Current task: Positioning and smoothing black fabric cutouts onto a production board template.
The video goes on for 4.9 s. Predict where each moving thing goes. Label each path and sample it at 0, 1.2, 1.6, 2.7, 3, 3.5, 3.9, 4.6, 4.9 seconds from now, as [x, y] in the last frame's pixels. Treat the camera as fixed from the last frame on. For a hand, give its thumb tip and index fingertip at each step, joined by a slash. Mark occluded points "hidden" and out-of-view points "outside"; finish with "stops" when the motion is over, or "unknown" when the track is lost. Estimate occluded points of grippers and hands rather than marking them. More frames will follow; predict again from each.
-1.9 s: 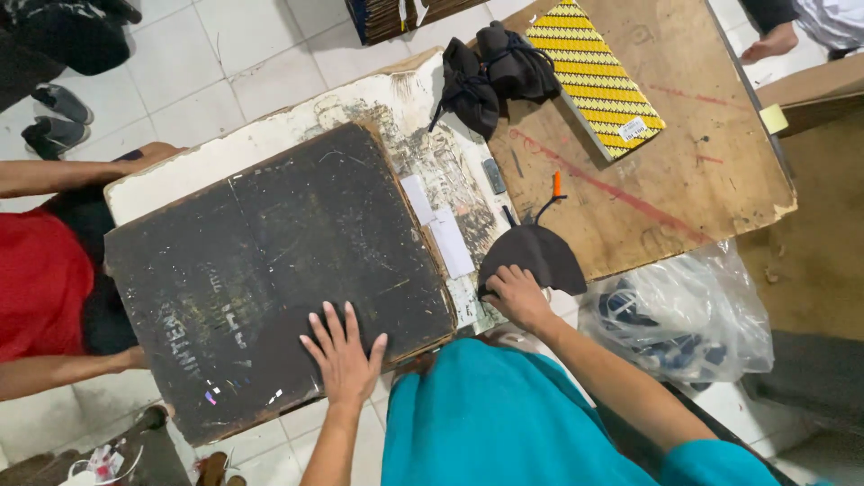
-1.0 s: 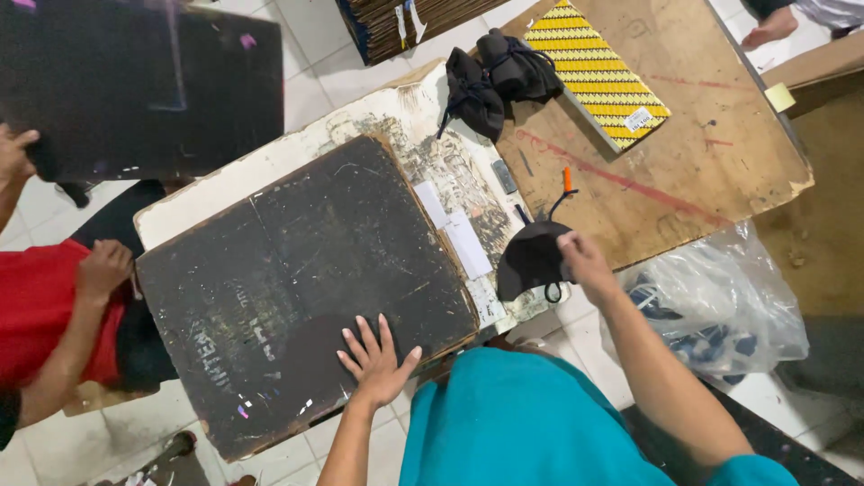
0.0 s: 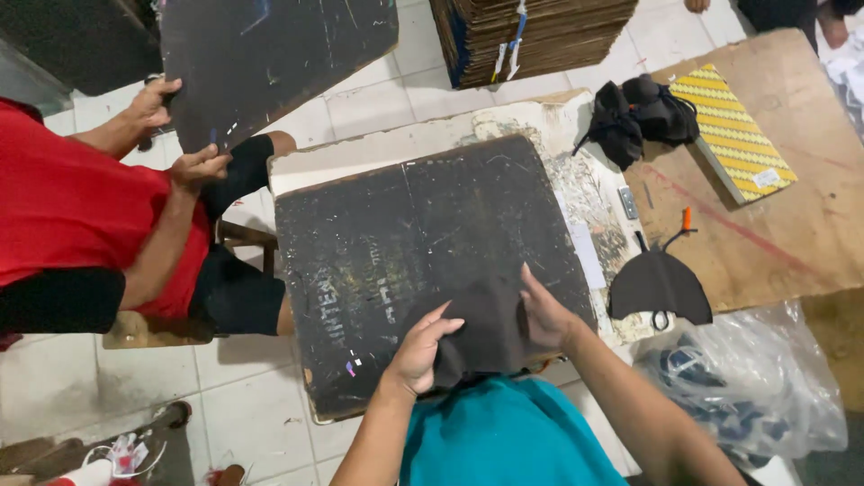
black semicircular fabric cutout: [482, 328] [415, 203] [415, 203] [408, 201] [420, 197] stops
left hand: [454, 326]/[461, 301] [365, 223]/[366, 231] [363, 224]/[365, 233] [419, 227]/[393, 196] [418, 244]/[388, 213] [375, 297]/[336, 278] unknown
right hand: [523, 258]/[502, 288] [468, 205]/[474, 197] [468, 209]/[475, 199] [396, 216]/[386, 178] [417, 219]/[425, 175] [527, 290]/[526, 257] [666, 293]/[667, 288] [611, 299]/[629, 307] [648, 291]/[656, 297]

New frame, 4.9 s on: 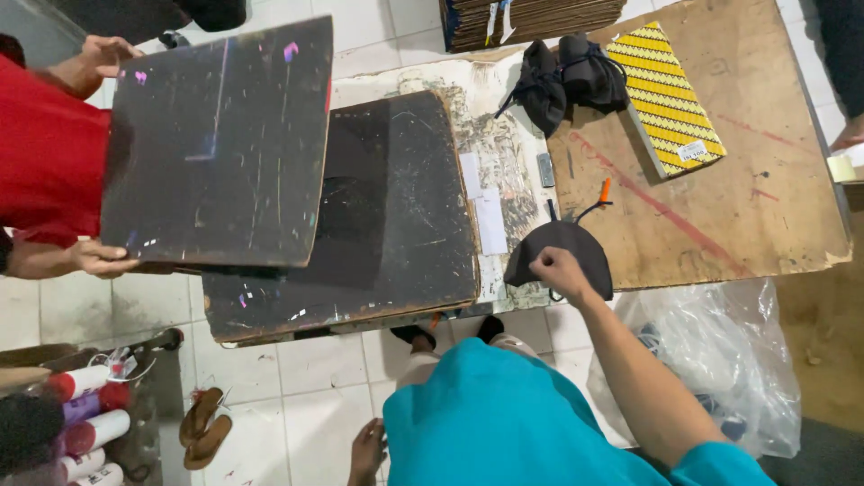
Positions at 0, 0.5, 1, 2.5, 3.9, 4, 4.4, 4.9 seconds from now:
black semicircular fabric cutout: [559, 254] [559, 262] [533, 373] [324, 240] [338, 280] [339, 280] [337, 276] [328, 285]
left hand: [378, 417]/[380, 418] [472, 356]/[475, 328] [448, 359]/[457, 320] [266, 252]/[268, 250] [267, 311]/[269, 316] [267, 312]/[268, 317] [278, 306]/[271, 304] [308, 318]/[294, 283]
right hand: [535, 264]/[541, 271] [610, 272]/[603, 271] [573, 403]/[561, 413] [349, 249]/[349, 239] [371, 300]/[372, 295] [371, 301]/[372, 296] [360, 302]/[362, 288] [300, 293]/[294, 255]

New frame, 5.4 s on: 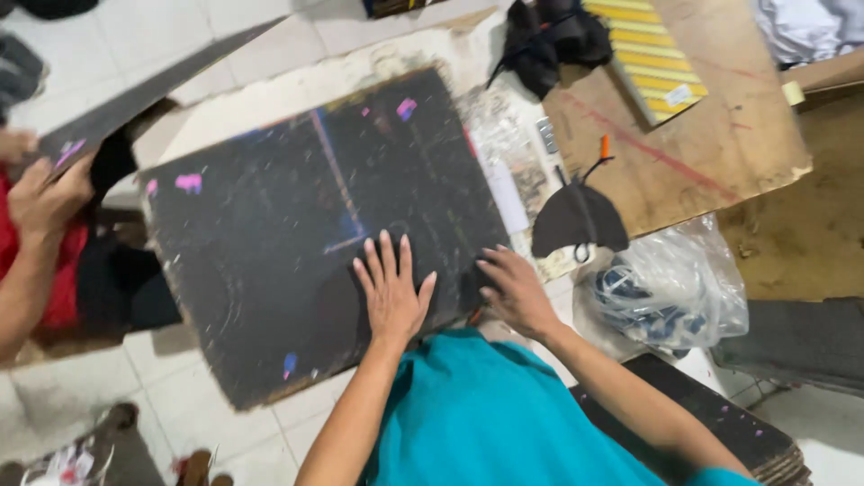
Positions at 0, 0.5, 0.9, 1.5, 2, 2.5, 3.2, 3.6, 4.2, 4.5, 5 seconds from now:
black semicircular fabric cutout: [578, 219] [582, 214] [586, 213] [596, 208] [392, 324] [358, 272] [295, 151] stops
left hand: [433, 279]/[403, 242] [446, 273]/[418, 235] [448, 270]/[422, 232] [449, 273]/[419, 234] [368, 275]/[406, 269] [316, 271]/[320, 243] [243, 180]/[243, 182] [243, 197]/[249, 205] [250, 208]/[252, 214] [253, 199]/[236, 186] [320, 212]/[302, 180]
right hand: [487, 292]/[482, 265] [541, 263]/[549, 243] [547, 256]/[553, 244] [639, 185]/[637, 186] [408, 325]/[406, 323] [409, 221]/[373, 248] [353, 158]/[367, 150] [369, 170]/[379, 162] [369, 175]/[379, 163] [357, 180]/[356, 147] [267, 164]/[250, 122]

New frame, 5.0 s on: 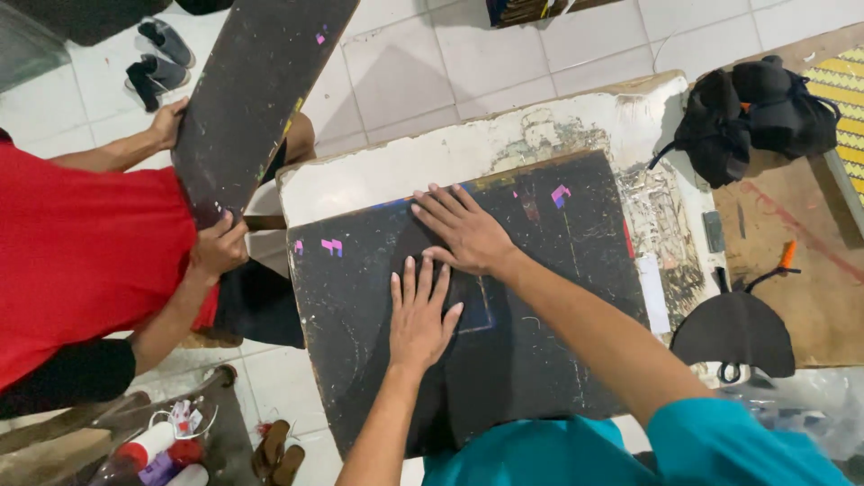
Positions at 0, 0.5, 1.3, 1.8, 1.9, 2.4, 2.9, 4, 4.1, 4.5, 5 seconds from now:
black semicircular fabric cutout: [734, 331] [734, 331] [732, 325] [737, 328] [739, 329] [770, 375] outside [484, 333] [486, 336] [488, 368] [492, 385]
left hand: [460, 304]/[447, 265] [420, 377]/[412, 345] outside outside outside outside [483, 452]/[539, 426] [437, 367]/[432, 356] [441, 385]/[436, 374] [439, 423]/[438, 421] [437, 443]/[433, 445]
right hand: [420, 256]/[410, 210] [531, 327]/[526, 285] [683, 354]/[681, 351] [677, 351]/[698, 369] [682, 351]/[703, 368] [811, 383]/[822, 378] outside [550, 367]/[547, 357] [552, 372]/[549, 362] [560, 400]/[556, 389] [563, 418]/[560, 408]

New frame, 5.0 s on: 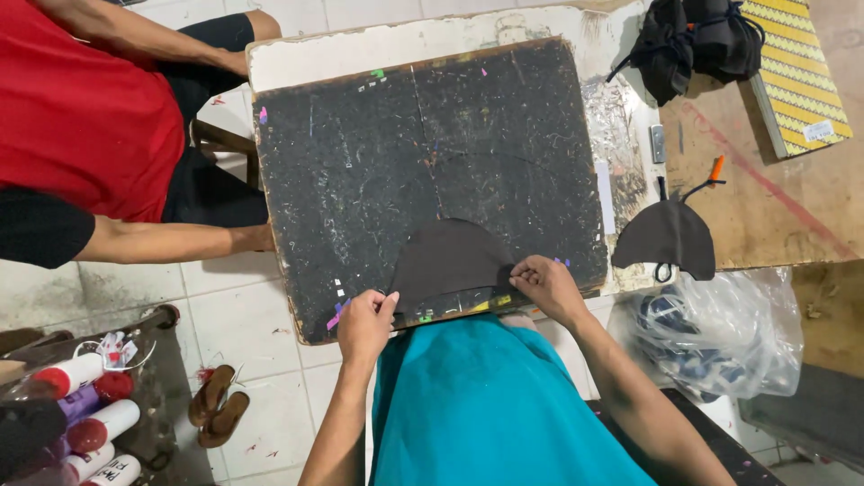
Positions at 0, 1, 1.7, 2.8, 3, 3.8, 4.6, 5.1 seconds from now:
left hand: [395, 300]/[390, 306] [412, 296]/[403, 288] [381, 293]/[341, 260] [479, 266]/[449, 231] [547, 259]/[515, 221] [569, 305]/[529, 276] [539, 285]/[499, 258] [524, 288]/[492, 259]
right hand: [515, 283]/[513, 277] [497, 294]/[494, 264] [562, 229]/[590, 200] [606, 272]/[617, 253] [648, 286]/[653, 259] [629, 254]/[635, 253] [630, 273]/[642, 255] [734, 201]/[724, 205]

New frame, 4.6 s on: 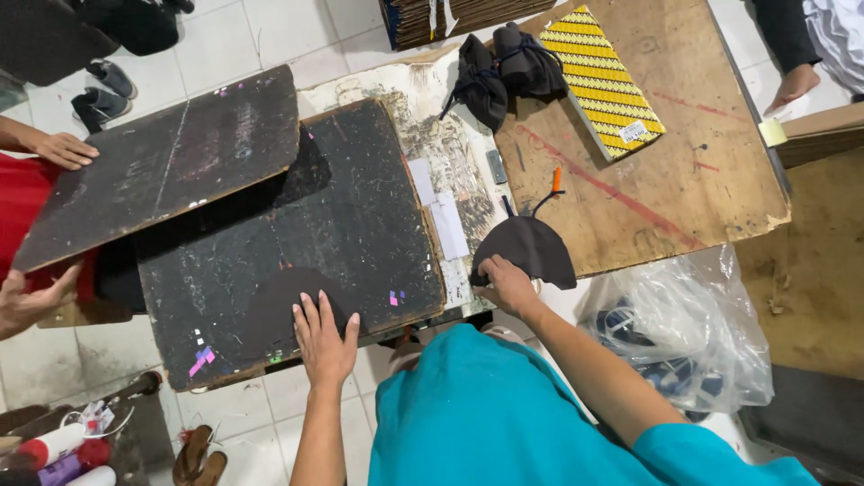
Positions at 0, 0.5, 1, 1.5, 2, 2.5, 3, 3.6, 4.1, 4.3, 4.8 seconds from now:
black semicircular fabric cutout: [527, 248] [524, 243] [283, 325] [241, 312] [262, 205] [253, 174] [245, 173] [239, 169] [231, 175] [237, 182] [237, 182]
left hand: [355, 315]/[322, 294] [336, 320]/[313, 296] [251, 294]/[300, 283] [218, 305]/[235, 297] [220, 202]/[225, 209] [205, 205]/[210, 213] [191, 209]/[199, 219] [198, 208]/[188, 196] [242, 231]/[225, 195] [238, 237]/[215, 207] [159, 327]/[136, 315]
right hand: [476, 293]/[483, 275] [554, 212]/[554, 217] [271, 330]/[286, 331] [262, 260]/[239, 292] [288, 190]/[299, 191] [306, 180]/[318, 182] [302, 184]/[314, 189] [293, 192]/[295, 168] [221, 195]/[212, 158] [222, 180]/[227, 139] [369, 267]/[372, 233]

